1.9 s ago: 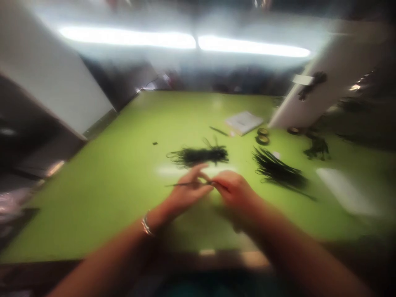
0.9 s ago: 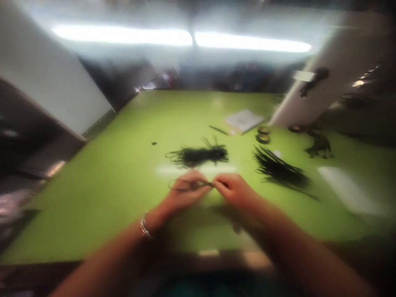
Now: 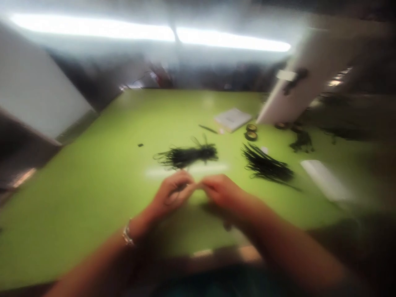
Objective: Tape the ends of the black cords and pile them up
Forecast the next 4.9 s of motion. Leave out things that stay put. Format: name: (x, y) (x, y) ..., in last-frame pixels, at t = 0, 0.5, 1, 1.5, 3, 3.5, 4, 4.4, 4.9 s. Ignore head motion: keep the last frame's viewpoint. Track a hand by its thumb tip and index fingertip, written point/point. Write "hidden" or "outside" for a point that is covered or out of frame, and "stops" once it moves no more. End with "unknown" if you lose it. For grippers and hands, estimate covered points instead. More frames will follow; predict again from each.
black looped cord: (189, 185) (188, 183) (191, 183) (187, 183) (198, 182) (196, 184) (194, 181) stops
black tape roll: hidden hidden hidden hidden (182, 198) (183, 195) (183, 193) (184, 189) (185, 185)
right hand: (200, 186)/(200, 192) (197, 185)/(200, 186) (201, 182)/(203, 189) (199, 184)/(201, 188) (205, 179)/(205, 183) (200, 187)/(201, 190) (197, 182)/(197, 182) (202, 182)/(198, 183) (198, 185)/(195, 183)

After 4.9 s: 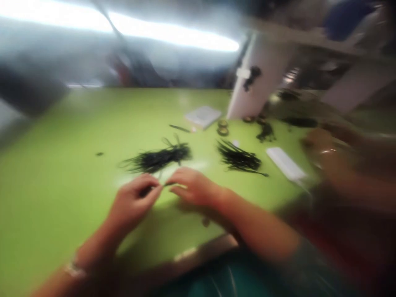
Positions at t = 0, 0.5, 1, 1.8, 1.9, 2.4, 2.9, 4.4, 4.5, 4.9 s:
black looped cord: (165, 185) (171, 181) (168, 187) (166, 185) (165, 185) (168, 185) (167, 188) hidden hidden (239, 164)
black tape roll: (154, 192) (154, 187) (152, 192) (147, 201) (148, 201) (149, 196) (150, 192) hidden hidden (176, 208)
left hand: (164, 189)/(161, 192) (163, 191)/(167, 181) (164, 191)/(168, 191) (160, 186)/(158, 191) (159, 187)/(158, 191) (164, 190)/(166, 185) (163, 189)/(159, 194) unknown
right hand: (168, 189)/(165, 187) (175, 180)/(176, 184) (170, 189)/(171, 199) (169, 186)/(169, 190) (169, 186)/(168, 189) (171, 184)/(173, 190) (169, 191)/(166, 194) (266, 245)/(246, 242) (263, 225)/(250, 223) (239, 161)/(235, 166)

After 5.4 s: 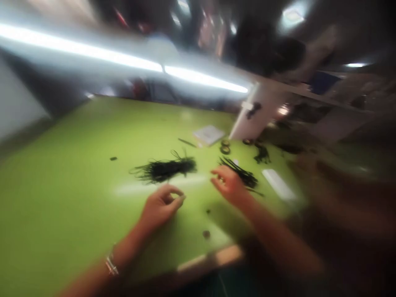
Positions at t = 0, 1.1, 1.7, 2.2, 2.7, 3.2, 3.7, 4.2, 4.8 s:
black tape roll: (171, 200) hidden (182, 202) (177, 201) (171, 199) (164, 197) (149, 187) (166, 195) (167, 199)
black looped cord: hidden hidden hidden hidden hidden hidden hidden (173, 171) (164, 185)
left hand: (185, 197)/(182, 195) (189, 199)/(187, 202) (188, 198)/(187, 203) (192, 204)/(189, 211) (191, 204)/(189, 212) (171, 182)/(170, 185) (153, 173)/(151, 177) (174, 183)/(172, 190) (175, 188)/(174, 191)
right hand: (214, 181)/(212, 176) (190, 194)/(195, 202) (185, 192)/(191, 199) (189, 205)/(188, 207) (189, 209)/(185, 208) (204, 173)/(201, 174) (181, 167)/(179, 170) (188, 173)/(186, 177) (182, 185)/(176, 186)

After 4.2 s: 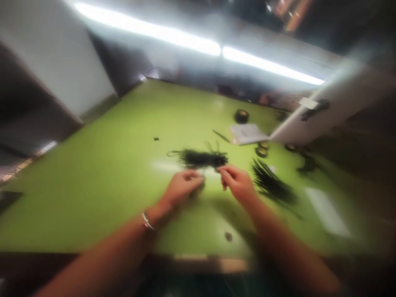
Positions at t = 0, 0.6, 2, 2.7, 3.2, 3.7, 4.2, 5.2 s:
black tape roll: (197, 186) (197, 190) (199, 194) (198, 195) (206, 195) (204, 186) (202, 189) (197, 197)
black looped cord: (205, 163) (196, 175) (200, 178) (194, 178) (197, 182) (197, 179) (196, 178) (200, 181)
left hand: (206, 177)/(202, 182) (206, 181)/(204, 183) (208, 182)/(203, 186) (207, 179)/(202, 188) (208, 181)/(206, 187) (214, 192)/(215, 183) unknown
right hand: (221, 170)/(217, 172) (213, 181)/(207, 180) (209, 183)/(205, 183) (214, 189)/(206, 184) (211, 185)/(208, 191) (216, 180)/(215, 186) (214, 182)/(210, 186) (213, 186)/(209, 190)

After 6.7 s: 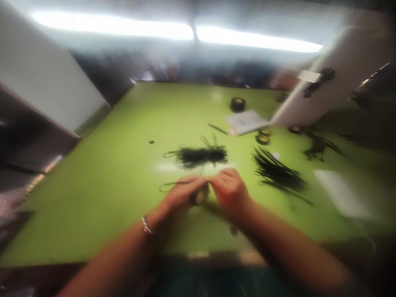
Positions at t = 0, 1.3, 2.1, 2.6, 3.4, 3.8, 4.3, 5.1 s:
black looped cord: (193, 181) (199, 181) (198, 183) (199, 182) (199, 185) (203, 183) (202, 184) (204, 182)
left hand: (207, 177)/(204, 190) (204, 189)/(208, 191) (203, 180)/(201, 188) (207, 180)/(205, 189) (206, 186)/(206, 189) (204, 184)/(205, 188) (205, 185)/(204, 188) (203, 182)/(199, 188)
right hand: (213, 182)/(209, 187) (218, 177)/(218, 186) (216, 184)/(209, 186) (213, 181)/(213, 189) (209, 186)/(209, 193) (218, 181)/(212, 182) (208, 185)/(209, 188) (212, 183)/(208, 178)

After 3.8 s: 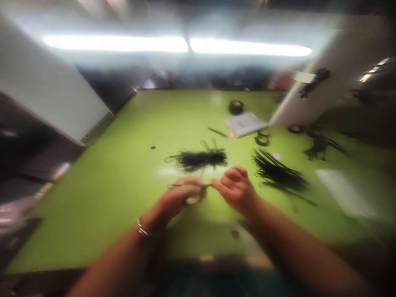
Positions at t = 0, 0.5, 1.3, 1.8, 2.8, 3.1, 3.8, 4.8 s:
right hand: (217, 183)/(212, 184) (208, 187)/(209, 191) (212, 185)/(208, 181) (217, 183)/(216, 189) (213, 187)/(215, 194) (214, 189)/(211, 191) (221, 181)/(215, 184) (216, 185)/(212, 190)

